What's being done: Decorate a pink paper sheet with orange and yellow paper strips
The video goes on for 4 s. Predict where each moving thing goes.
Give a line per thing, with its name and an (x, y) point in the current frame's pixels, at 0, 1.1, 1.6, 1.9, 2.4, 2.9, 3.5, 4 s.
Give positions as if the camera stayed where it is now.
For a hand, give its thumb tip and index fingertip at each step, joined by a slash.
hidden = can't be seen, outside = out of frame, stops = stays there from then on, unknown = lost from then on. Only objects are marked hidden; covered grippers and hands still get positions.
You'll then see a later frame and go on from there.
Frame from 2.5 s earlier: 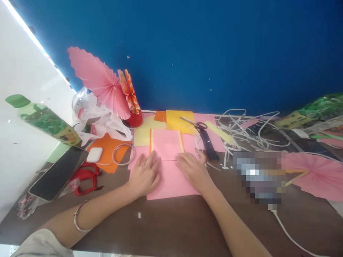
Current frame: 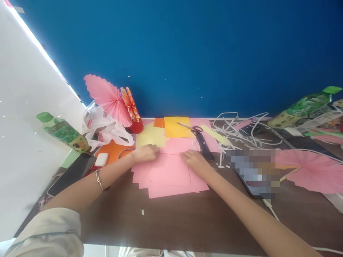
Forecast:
pink paper sheet with orange and yellow strips: (171, 168) (172, 171) (171, 174) (169, 174) (170, 174) (170, 176) (173, 177) (177, 178)
left hand: (153, 151)/(153, 155) (167, 155)/(166, 155) (170, 155)/(171, 156) (170, 153)/(170, 157) (172, 155)/(172, 158) (176, 158)/(175, 161) (177, 157)/(176, 161) (175, 160)/(167, 163)
right hand: (186, 157)/(182, 156) (179, 155)/(178, 155) (181, 156)/(181, 158) (181, 155)/(181, 156) (181, 156)/(181, 155) (180, 156)/(181, 157) (180, 156)/(180, 157) (184, 155)/(184, 157)

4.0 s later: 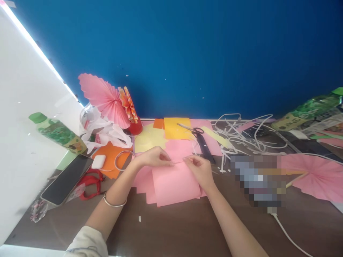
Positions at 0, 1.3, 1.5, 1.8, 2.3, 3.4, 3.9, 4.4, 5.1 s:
pink paper sheet with orange and yellow strips: (176, 183) (176, 167) (177, 167) (177, 169) (176, 149) (165, 155) stops
left hand: (174, 165)/(166, 167) (166, 149)/(167, 147) (166, 149)/(168, 149) (169, 151)/(167, 153) (165, 146)/(167, 146) (153, 167)/(155, 169) (155, 165)/(157, 168) (156, 166)/(158, 166) (151, 165)/(155, 166)
right hand: (184, 158)/(184, 160) (194, 154)/(194, 154) (194, 153)/(194, 153) (194, 153)/(193, 153) (188, 151)/(186, 148) (168, 170)/(167, 170) (169, 169)/(166, 170) (171, 169)/(167, 169) (183, 170)/(177, 172)

